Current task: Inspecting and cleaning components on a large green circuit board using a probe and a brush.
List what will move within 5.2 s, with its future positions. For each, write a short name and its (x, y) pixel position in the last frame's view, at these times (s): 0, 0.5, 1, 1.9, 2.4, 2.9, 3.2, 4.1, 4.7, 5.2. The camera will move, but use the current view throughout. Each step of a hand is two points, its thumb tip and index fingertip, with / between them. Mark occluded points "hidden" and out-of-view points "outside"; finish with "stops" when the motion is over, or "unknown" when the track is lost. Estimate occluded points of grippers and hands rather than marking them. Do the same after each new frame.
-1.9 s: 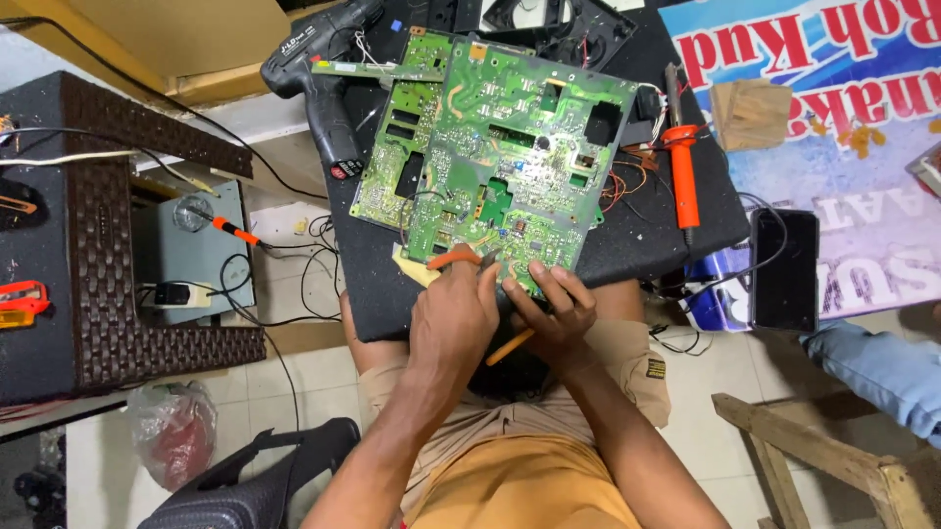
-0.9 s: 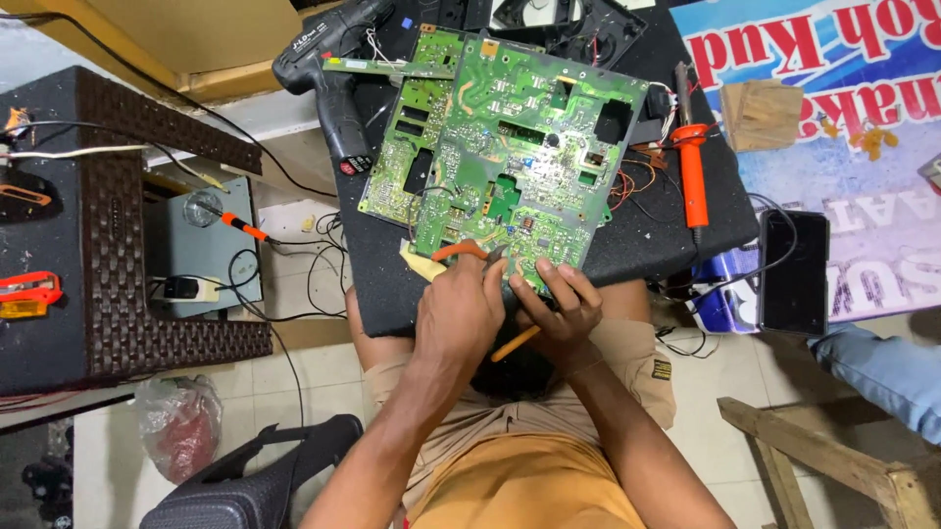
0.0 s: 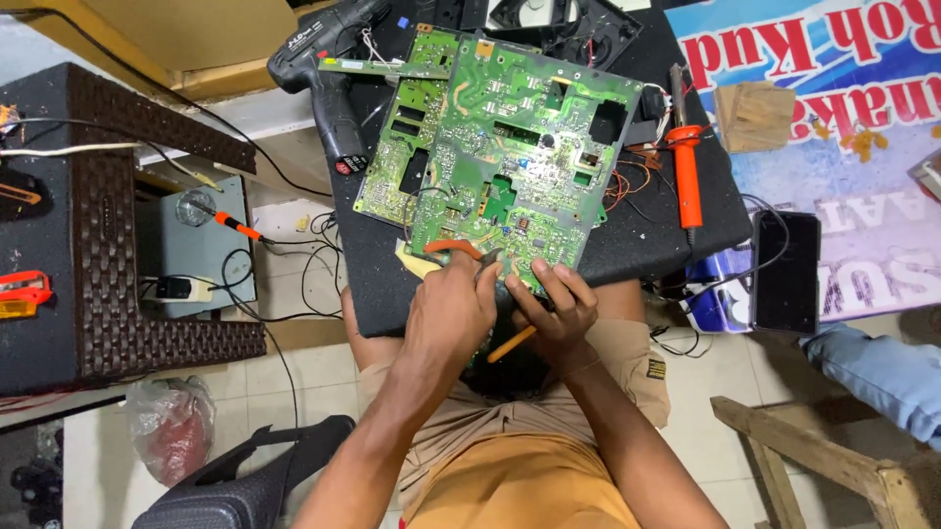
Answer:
orange-handled cutting pliers: (460, 247) (463, 246) (466, 251) (467, 240) (410, 255) (404, 259) (398, 267) (407, 256) (411, 255) (420, 249)
brush with yellow-orange handle: (513, 342) (513, 342) (513, 341) (512, 340) (512, 348) (509, 351) (509, 357) stops
left hand: (498, 266)/(476, 282) (498, 263)/(479, 277) (499, 268)/(477, 287) (500, 255)/(479, 278) (450, 260)/(450, 269) (440, 272)/(441, 274) (437, 274)/(439, 287) (443, 263)/(427, 297) (450, 261)/(434, 285) (456, 256)/(439, 275)
right hand: (522, 296)/(502, 278) (523, 295)/(502, 279) (524, 292)/(503, 277) (525, 293)/(505, 275) (519, 294)/(494, 277) (524, 300)/(494, 280) (521, 308)/(493, 287) (504, 301)/(495, 287) (507, 301)/(496, 287) (501, 312)/(502, 290)

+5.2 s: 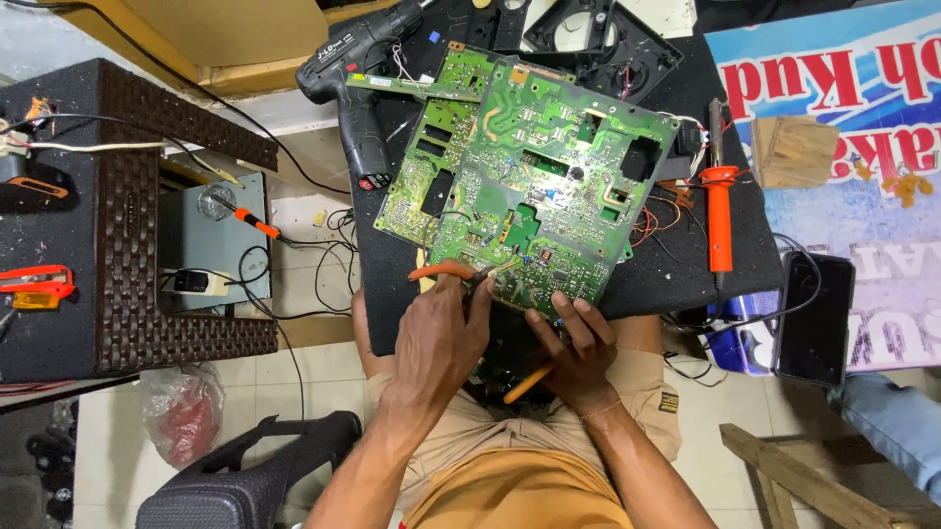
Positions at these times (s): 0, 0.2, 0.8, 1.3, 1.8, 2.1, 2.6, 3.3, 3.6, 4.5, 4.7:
left hand: (490, 280)/(470, 295) (494, 278)/(474, 292) (499, 269)/(474, 289) (497, 273)/(471, 297) (501, 271)/(466, 274) (497, 274)/(464, 277) (498, 277)/(470, 286) (501, 275)/(475, 278) (500, 276)/(476, 285) stops
right hand: (529, 335)/(532, 313) (532, 335)/(531, 312) (533, 340)/(531, 311) (537, 328)/(534, 307) (534, 331)/(534, 306) (532, 339)/(533, 308) (548, 328)/(526, 310) stops

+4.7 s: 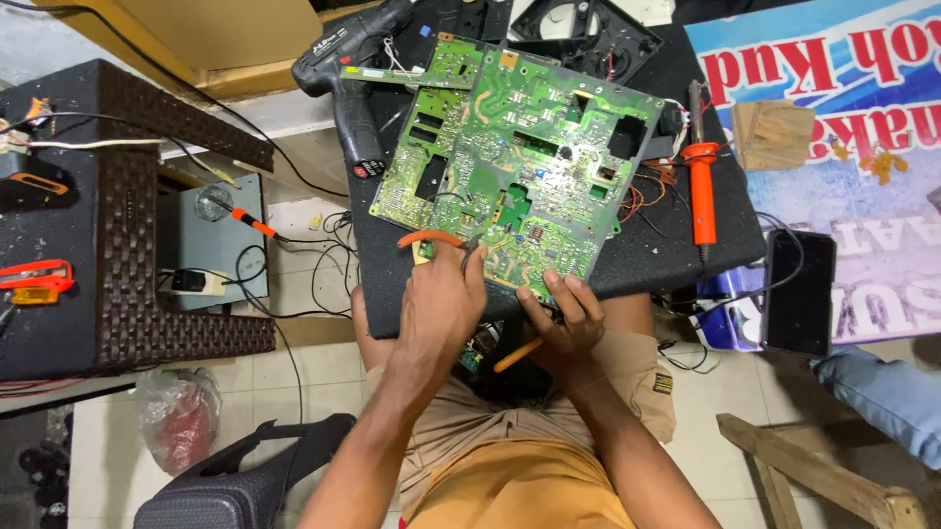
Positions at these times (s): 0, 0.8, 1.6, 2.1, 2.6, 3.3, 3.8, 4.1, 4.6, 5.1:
orange-handled cutting pliers: (441, 238) (444, 239) (446, 237) (448, 235) (448, 237) (449, 233) (457, 226) (459, 227) (463, 226) (468, 231)

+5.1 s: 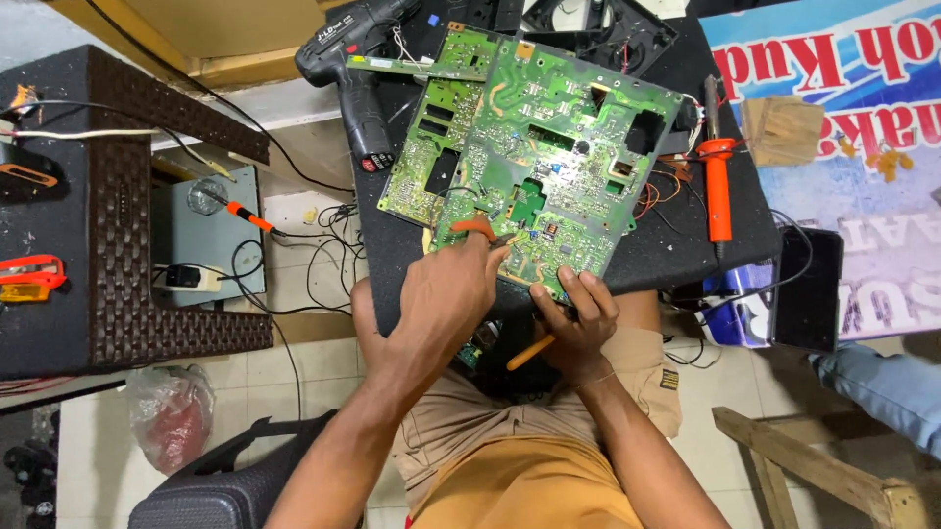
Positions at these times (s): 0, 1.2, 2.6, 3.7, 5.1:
orange-handled cutting pliers: (479, 228) (489, 224) (498, 226) (493, 227) (431, 271)
brush with yellow-orange handle: (532, 351) (534, 349) (541, 350) (535, 353) (613, 400)
left hand: (504, 250)/(475, 265) (498, 252)/(473, 263) (510, 252)/(482, 265) (507, 253)/(478, 266) (471, 256)/(456, 268)
right hand: (539, 294)/(525, 287) (554, 307)/(526, 285) (556, 305)/(528, 287) (551, 305)/(527, 288) (592, 347)/(584, 305)

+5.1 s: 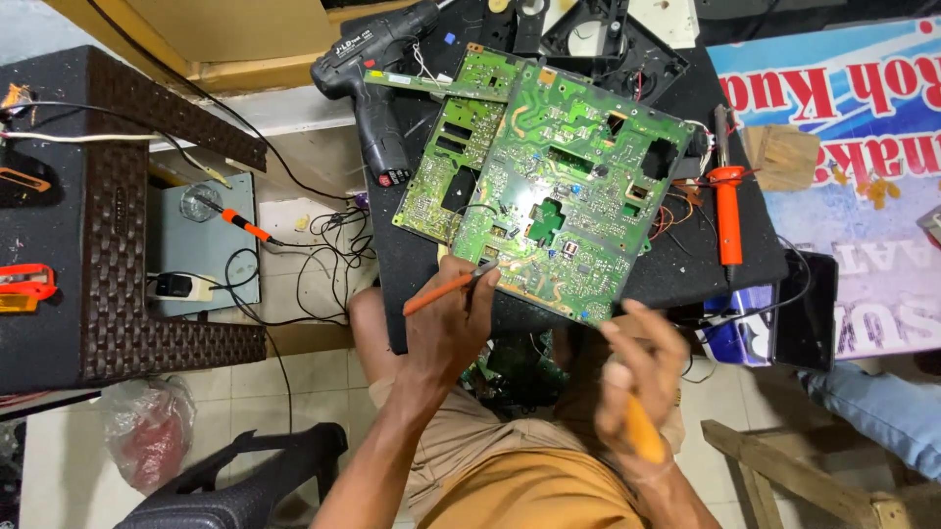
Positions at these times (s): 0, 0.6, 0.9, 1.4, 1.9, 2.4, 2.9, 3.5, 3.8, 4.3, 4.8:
large green circuit board: (566, 191) (566, 191) (566, 191) (579, 204) (566, 199) (564, 205) (566, 206) (571, 205) (567, 201) (560, 206) (555, 218)
orange-handled cutting pliers: (451, 287) (480, 314) (471, 311) (478, 322) (425, 311) (433, 312) (441, 317) (441, 309) (435, 308) (428, 313) (384, 303)
brush with yellow-orange handle: (638, 420) (588, 317) (602, 336) (729, 307) (637, 322) (621, 282) (638, 320) (622, 323) (614, 332) (572, 346) (590, 324)
left hand: (493, 273)/(476, 284) (519, 278)/(501, 294) (516, 277)/(503, 296) (517, 293)/(508, 296) (477, 280)/(478, 286) (485, 288)/(481, 288) (490, 287)/(480, 283) (490, 282)/(478, 275) (485, 280)/(474, 275) (482, 284)/(471, 280) (433, 271)/(433, 270)
right hand: (617, 367)/(606, 324) (540, 280)/(537, 274) (555, 309)/(554, 293) (703, 276)/(681, 287) (639, 285)/(626, 278) (630, 260)/(617, 251) (620, 314)/(629, 282) (610, 323)/(618, 284) (596, 338)/(614, 282) (556, 349)/(574, 295) (566, 323)/(553, 305)

